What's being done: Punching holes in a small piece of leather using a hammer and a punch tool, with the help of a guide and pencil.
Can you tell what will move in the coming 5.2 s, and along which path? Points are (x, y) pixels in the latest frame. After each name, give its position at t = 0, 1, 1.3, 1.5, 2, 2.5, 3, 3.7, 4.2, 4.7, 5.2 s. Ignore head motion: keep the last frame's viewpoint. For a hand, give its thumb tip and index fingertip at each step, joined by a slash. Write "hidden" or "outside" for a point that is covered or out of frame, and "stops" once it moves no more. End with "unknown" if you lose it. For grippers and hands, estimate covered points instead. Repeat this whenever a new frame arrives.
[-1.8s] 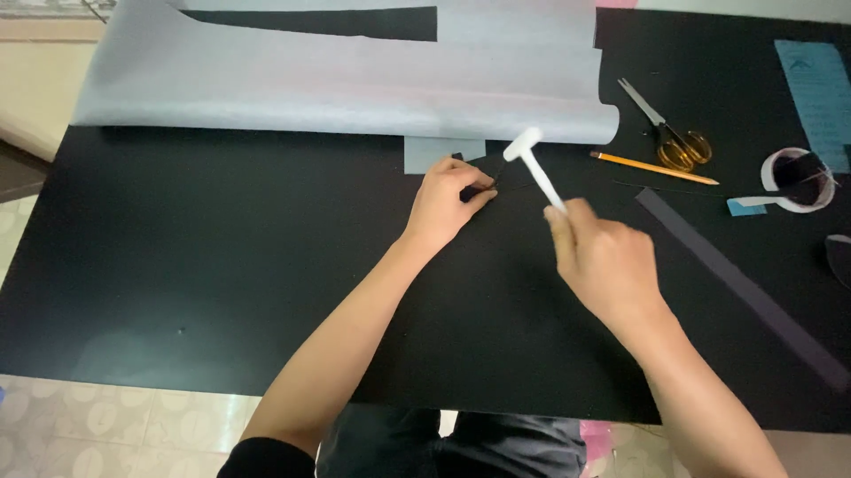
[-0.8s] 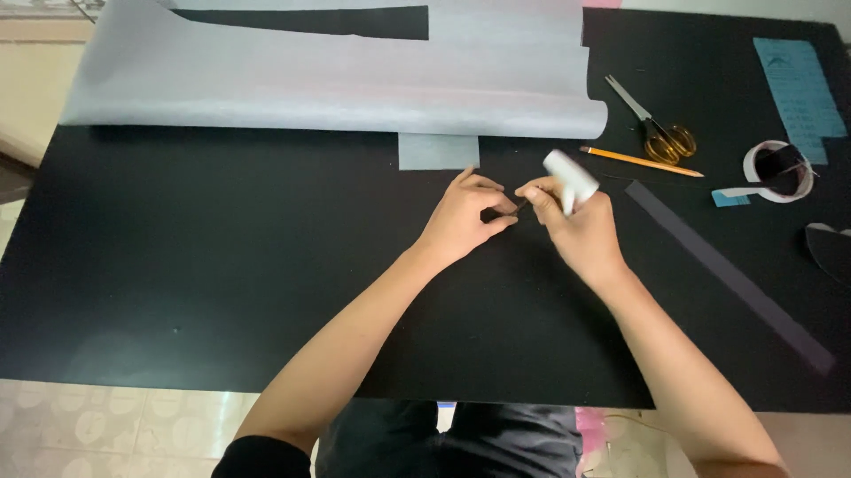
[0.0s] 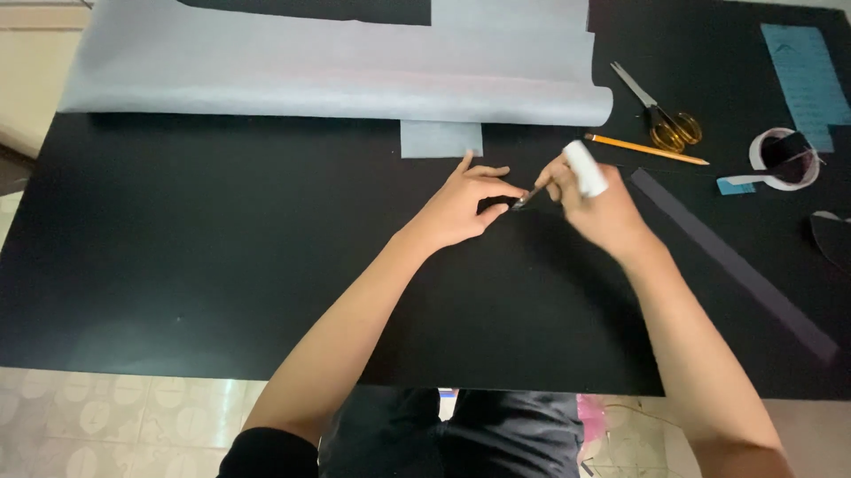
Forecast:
white plastic mallet: (584, 173) (535, 193) (501, 179) (500, 177) (527, 162) (524, 157) (564, 125) (541, 131) (573, 121) (542, 131) (526, 144)
thin metal punch tool: (528, 198) (503, 194) (506, 190) (506, 190) (512, 185) (515, 181) (499, 151) stops
small black leather piece: (497, 203) (480, 191) (475, 191) (474, 191) (479, 193) (488, 191) (472, 156) stops
left hand: (507, 208)/(525, 198) (483, 196)/(498, 183) (482, 199)/(495, 187) (481, 197)/(491, 188) (489, 197)/(504, 193) (515, 187)/(519, 181) (493, 165)/(498, 158) stops
right hand: (558, 169)/(547, 186) (525, 192)/(522, 188) (512, 185)/(503, 179) (511, 184)/(502, 180) (523, 174)/(520, 163) (512, 170)/(518, 161) (578, 159)/(570, 136) (561, 169)/(553, 158) (590, 165)/(578, 148) (572, 166)/(563, 162) (553, 179)/(548, 177)

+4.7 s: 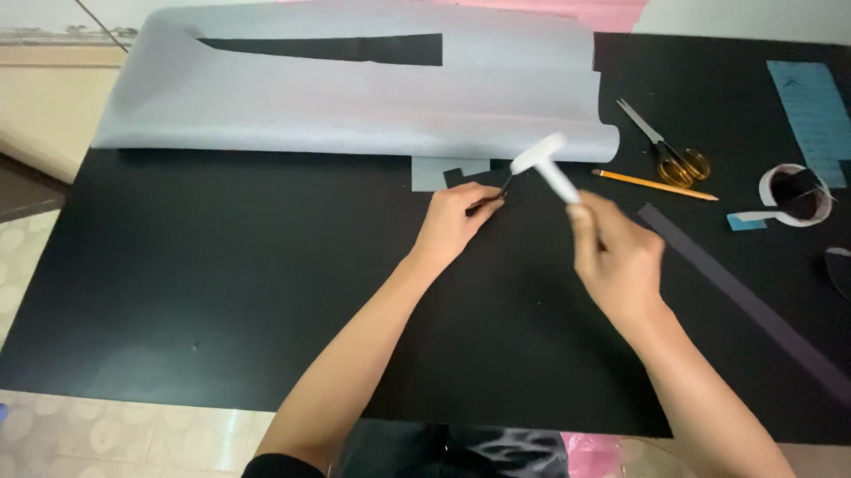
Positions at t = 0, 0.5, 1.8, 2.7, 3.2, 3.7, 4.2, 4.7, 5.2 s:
white plastic mallet: (552, 171) (536, 182) (585, 170) (497, 186) (537, 161) (530, 204) (495, 188) (474, 197) (502, 188)
thin metal punch tool: (507, 185) (506, 187) (508, 189) (506, 194) (505, 198) stops
left hand: (500, 201)/(506, 189) (501, 200)/(508, 190) (502, 201)/(507, 191) (476, 197)/(489, 187) (485, 199)/(496, 184) stops
right hand: (582, 205)/(572, 201) (562, 216)/(558, 214) (592, 211)/(580, 204) (506, 193)/(499, 194) (523, 171)/(521, 184) (527, 193)/(517, 195) (494, 186)/(499, 186) (500, 189)/(503, 188) (509, 185)/(510, 187)

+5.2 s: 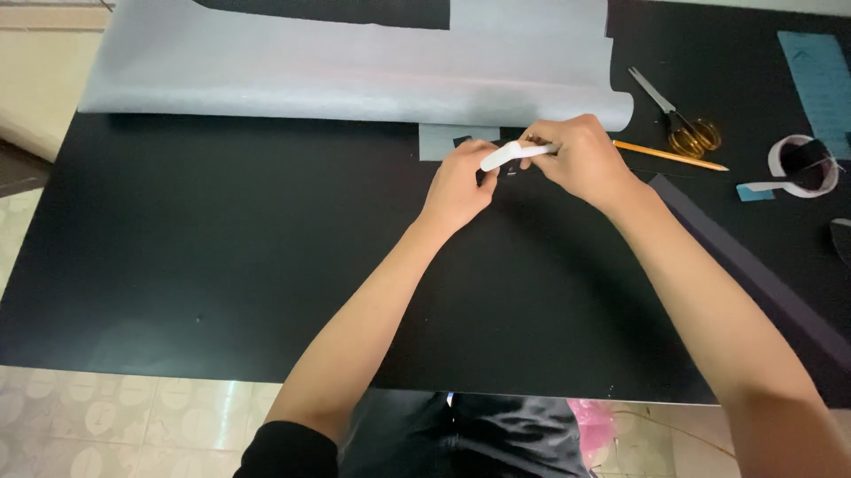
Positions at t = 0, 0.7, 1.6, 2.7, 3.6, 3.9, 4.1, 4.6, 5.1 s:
white plastic mallet: (515, 154) (494, 162) (482, 172) (610, 108) (610, 117) (611, 114) (589, 123) (558, 139) (613, 126)
thin metal punch tool: (512, 167) (512, 169) hidden (514, 152) (522, 147) (521, 148) (523, 149) (519, 155) (521, 156)
left hand: (496, 168)/(505, 162) (502, 174)/(501, 162) (501, 175)/(506, 166) (514, 169)/(516, 164) stops
right hand: (522, 151)/(524, 153) (514, 152)/(520, 158) (507, 155)/(520, 166) (598, 148)/(585, 139) (630, 158)/(614, 145) (626, 160)/(611, 146) (612, 165)/(603, 154) (587, 181)/(582, 183) (610, 177)/(594, 181)

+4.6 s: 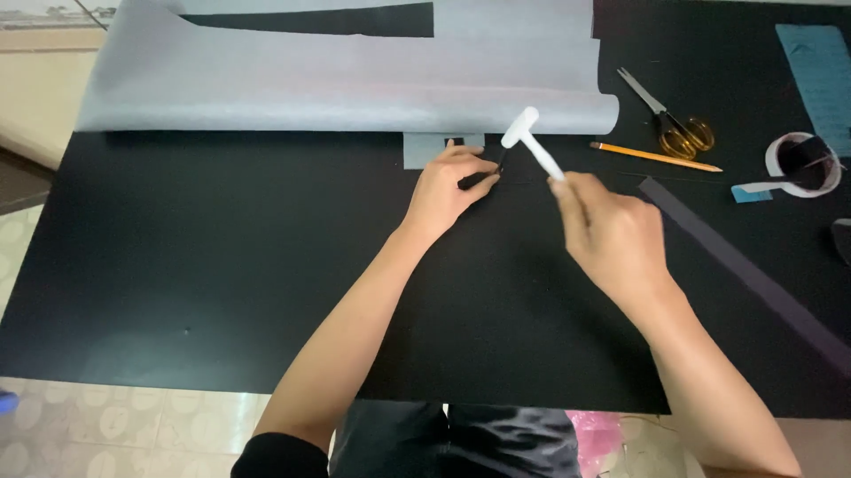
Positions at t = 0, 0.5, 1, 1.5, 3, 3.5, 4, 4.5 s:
white plastic mallet: (535, 146) (589, 131) (601, 128) (528, 159) (499, 137) (520, 127) (538, 129) (553, 127)
right hand: (565, 188)/(561, 189) (587, 184)/(572, 188) (607, 181)/(587, 190) (546, 201)/(548, 215) (500, 150)/(503, 165) (517, 146)/(517, 157) (523, 147)/(517, 164) (530, 142)/(522, 159)

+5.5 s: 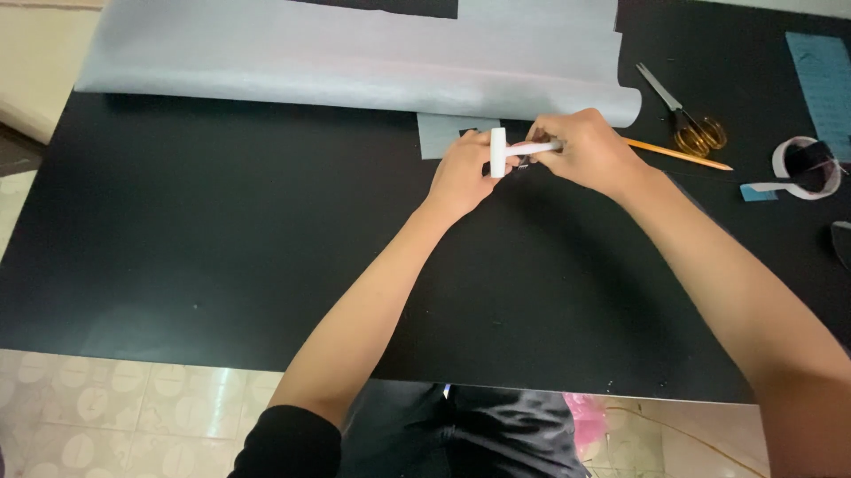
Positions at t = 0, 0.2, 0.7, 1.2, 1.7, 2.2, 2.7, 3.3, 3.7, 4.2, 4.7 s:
white plastic mallet: (517, 150) (520, 147) (532, 135) (640, 75) (593, 124) (643, 115) (575, 142) (600, 110) (591, 136) (613, 117) (582, 134)
thin metal punch tool: (524, 161) (524, 160) (530, 158) (536, 139) stops
left hand: (511, 169)/(510, 168) (510, 166)/(512, 170) (535, 167)/(525, 158) (529, 161)/(526, 153) stops
right hand: (531, 153)/(532, 149) (529, 149)/(530, 147) (530, 142)/(535, 151) (638, 123)/(617, 107) (608, 158)/(601, 146) (638, 150)/(634, 136) (598, 171)/(594, 170) (618, 162)/(606, 156) (611, 181)/(610, 176) (636, 171)/(623, 168) (607, 188)/(600, 179)

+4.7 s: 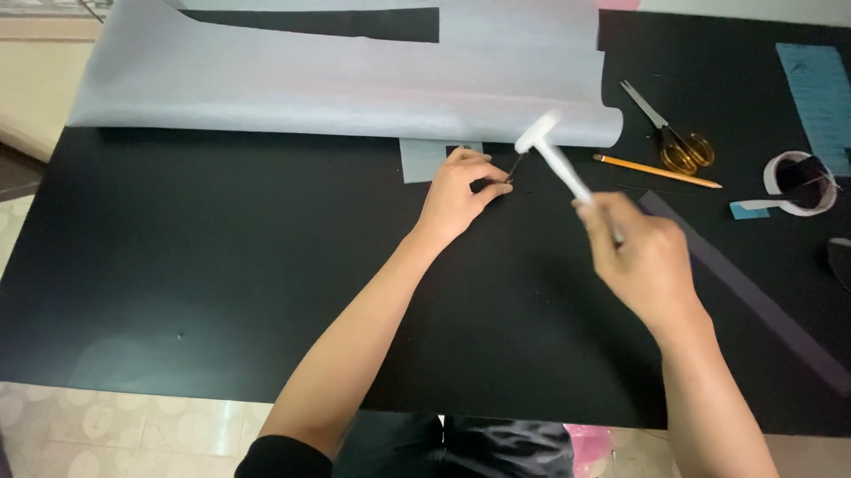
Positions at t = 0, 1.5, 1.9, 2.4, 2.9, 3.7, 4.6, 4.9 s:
white plastic mallet: (558, 162) (623, 143) (566, 167) (639, 136) (570, 162) (593, 160) (685, 228) (584, 178)
thin metal punch tool: (515, 167) (518, 168) (515, 170) (517, 171) (517, 170) (517, 172) (517, 170) (530, 192)
left hand: (510, 187)/(511, 182) (510, 190)/(509, 184) (509, 191)/(511, 182) (510, 189)/(510, 186) (510, 189)/(511, 185) (510, 189)/(510, 184) (509, 190)/(508, 188) (525, 203)/(525, 199)
right hand: (585, 216)/(578, 207) (645, 206)/(628, 195) (600, 212)/(591, 208) (660, 202)/(640, 188) (613, 206)/(606, 200) (633, 205)/(626, 201) (729, 176)/(699, 166) (541, 182)/(550, 159)

